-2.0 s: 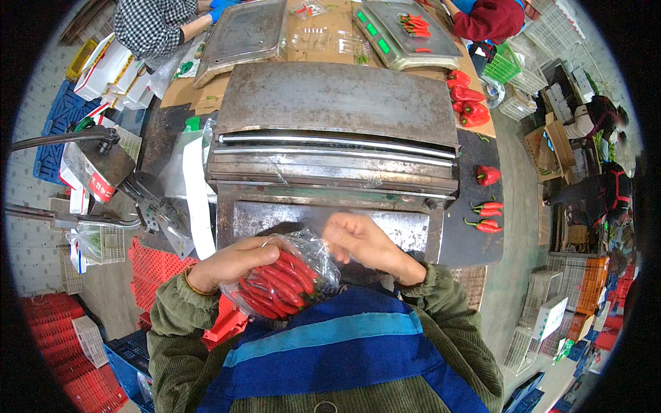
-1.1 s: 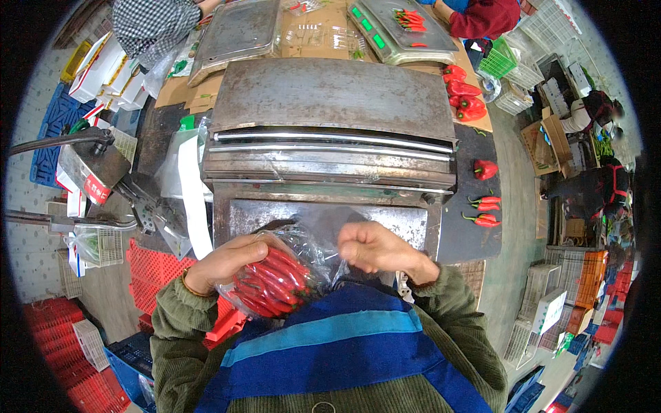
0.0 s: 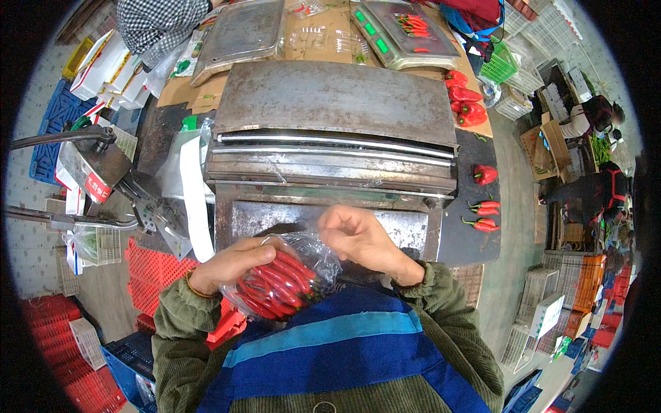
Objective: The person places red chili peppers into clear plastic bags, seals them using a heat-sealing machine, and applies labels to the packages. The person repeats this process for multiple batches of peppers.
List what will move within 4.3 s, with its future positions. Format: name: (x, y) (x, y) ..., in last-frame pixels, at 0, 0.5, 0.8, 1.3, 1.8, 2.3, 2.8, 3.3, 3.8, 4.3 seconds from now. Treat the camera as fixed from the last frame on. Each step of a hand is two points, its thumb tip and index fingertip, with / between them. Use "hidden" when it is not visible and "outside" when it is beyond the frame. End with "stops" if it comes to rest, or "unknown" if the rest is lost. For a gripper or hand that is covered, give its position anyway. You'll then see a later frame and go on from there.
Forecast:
left hand: (277, 248)/(295, 259) (274, 248)/(293, 259) (270, 248)/(290, 260) (269, 248)/(287, 257) (270, 246)/(288, 256) (269, 248)/(287, 259) (262, 247)/(283, 257) (268, 251)/(286, 260) (266, 248)/(288, 253) (259, 263)/(287, 260)
right hand: (321, 235)/(328, 239) (339, 215)/(344, 226) (325, 253)/(317, 245) (311, 257)/(316, 259) (315, 252)/(322, 253) (334, 270)/(318, 261) (355, 255)/(350, 253) (309, 245)/(310, 246) (300, 240)/(299, 229) (278, 223)/(282, 229)

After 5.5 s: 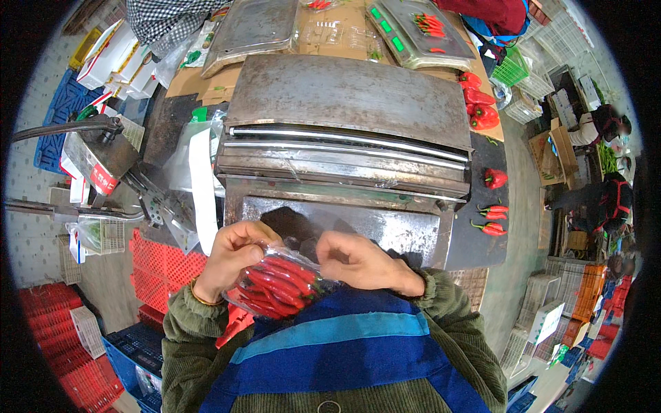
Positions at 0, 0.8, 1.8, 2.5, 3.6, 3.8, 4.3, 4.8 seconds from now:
clear tray of red chili peppers: (277, 284) (278, 284) (298, 240) (284, 205) (300, 209) (307, 193) (308, 186) (296, 198)
left hand: (262, 251)/(268, 248) (272, 245)/(278, 244) (228, 188)/(239, 174) (238, 199)/(247, 173) (230, 183)/(250, 198) (242, 189)/(265, 178) (243, 201)/(269, 199) (224, 213)/(269, 205)
right hand: (315, 275)/(326, 262) (312, 284)/(339, 268) (316, 192)/(314, 209) (325, 175)/(321, 173) (346, 171)/(335, 178) (366, 153)/(358, 158) (372, 152)/(364, 156) (340, 196)/(332, 184)

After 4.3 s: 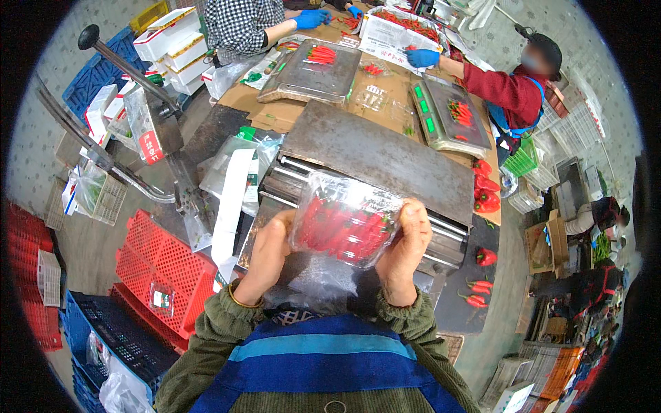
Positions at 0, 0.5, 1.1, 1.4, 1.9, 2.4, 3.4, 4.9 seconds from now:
clear tray of red chili peppers: (345, 223) (331, 229) (167, 272) (196, 302) (175, 277) stops
left hand: (286, 219)/(306, 224) (262, 224)/(299, 231) (164, 298)/(158, 280) (201, 320)/(199, 315) (197, 294)/(200, 290) (168, 254)/(172, 249) (302, 200)/(306, 198) (290, 192)/(290, 191)
right hand: (402, 209)/(395, 210) (376, 233)/(372, 223) (284, 275)/(269, 266) (286, 274)/(272, 268) (290, 276)/(275, 270) (293, 276)/(281, 267) (353, 271)/(349, 262) (371, 260)/(373, 259)

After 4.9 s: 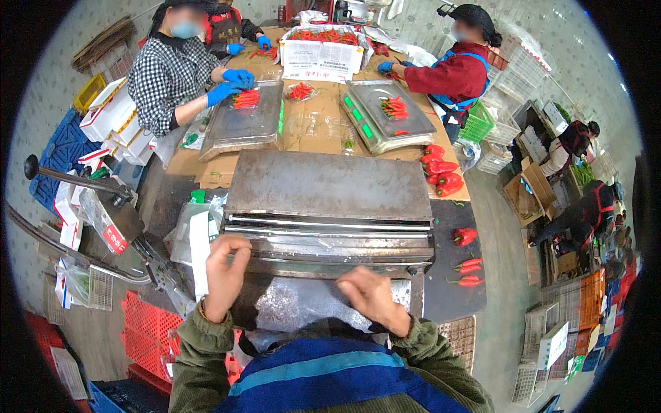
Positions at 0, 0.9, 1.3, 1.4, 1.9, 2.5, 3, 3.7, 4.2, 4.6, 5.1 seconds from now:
left hand: (244, 246)/(243, 246) (183, 128)/(183, 123) (326, 246)/(328, 235) (362, 286)/(364, 268) (412, 326)/(403, 320) (307, 292)/(314, 294) (291, 276)/(299, 277) (275, 269)/(284, 271) (270, 268)/(279, 270) (275, 272)/(285, 274) (250, 235)/(258, 237)
right hand: (339, 285)/(341, 283) (216, 379)/(223, 367) (214, 236)/(219, 241) (268, 93)/(261, 106) (373, 109)/(369, 100) (381, 187)/(391, 194) (395, 195)/(390, 206) (388, 201)/(391, 211) stops

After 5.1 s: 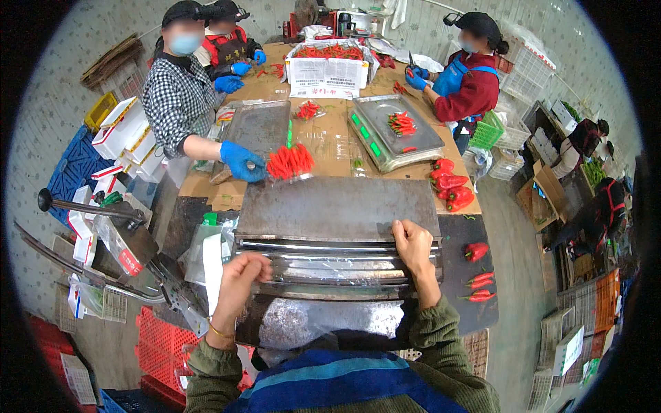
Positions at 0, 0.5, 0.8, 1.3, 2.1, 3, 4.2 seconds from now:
clear tray of red chili peppers: (290, 162) (290, 162) (290, 162) (332, 212) stops
sheet of clear cling film: hidden hidden hidden hidden (330, 268) (333, 194) (333, 209)
left hand: (258, 261)/(266, 263) (262, 218)/(259, 207) (278, 213)/(274, 196) (299, 219)/(299, 201) (271, 261)/(277, 267) (264, 163)/(265, 177) (309, 187)/(303, 194)
right hand: (396, 222)/(399, 231) (395, 222)/(400, 233) (395, 222)/(400, 233) (394, 221)/(400, 232) (384, 263)/(372, 268) (403, 168)/(392, 171) (354, 189)/(363, 199)

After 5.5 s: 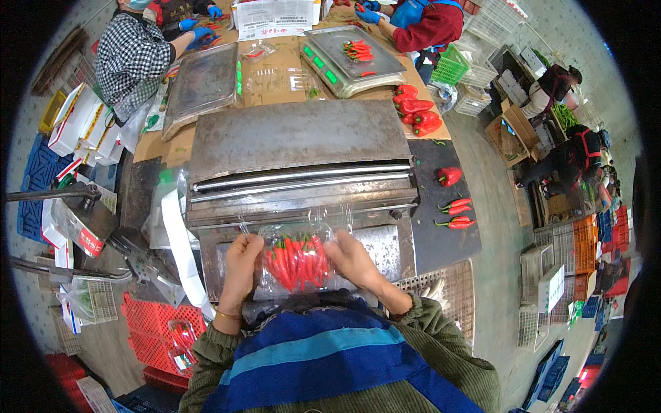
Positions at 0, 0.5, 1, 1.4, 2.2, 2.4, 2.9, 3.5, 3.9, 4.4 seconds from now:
clear tray of red chili peppers: (297, 260) (296, 258) (285, 265) (255, 297) (285, 299) (283, 300) (284, 300) (285, 297) stops
sheet of clear cling film: (297, 248) (294, 252) (287, 260) (256, 290) (291, 291) (291, 289) (292, 289) (293, 286) stops
left hand: (258, 239)/(260, 241) (260, 235)/(258, 243) (254, 231)/(251, 242) (226, 262)/(223, 274) (277, 258)/(295, 268) (275, 263)/(293, 275) (274, 271)/(292, 272) (276, 270)/(293, 269) (268, 266)/(287, 268) (267, 266)/(286, 266)
right hand: (326, 244)/(328, 245) (328, 227)/(333, 218) (317, 244)/(312, 240) (284, 272)/(279, 278) (293, 249)/(275, 238) (291, 240)/(283, 247) (304, 260)/(306, 267) (317, 245)/(316, 253) (311, 248)/(313, 255) (298, 251)/(307, 261)

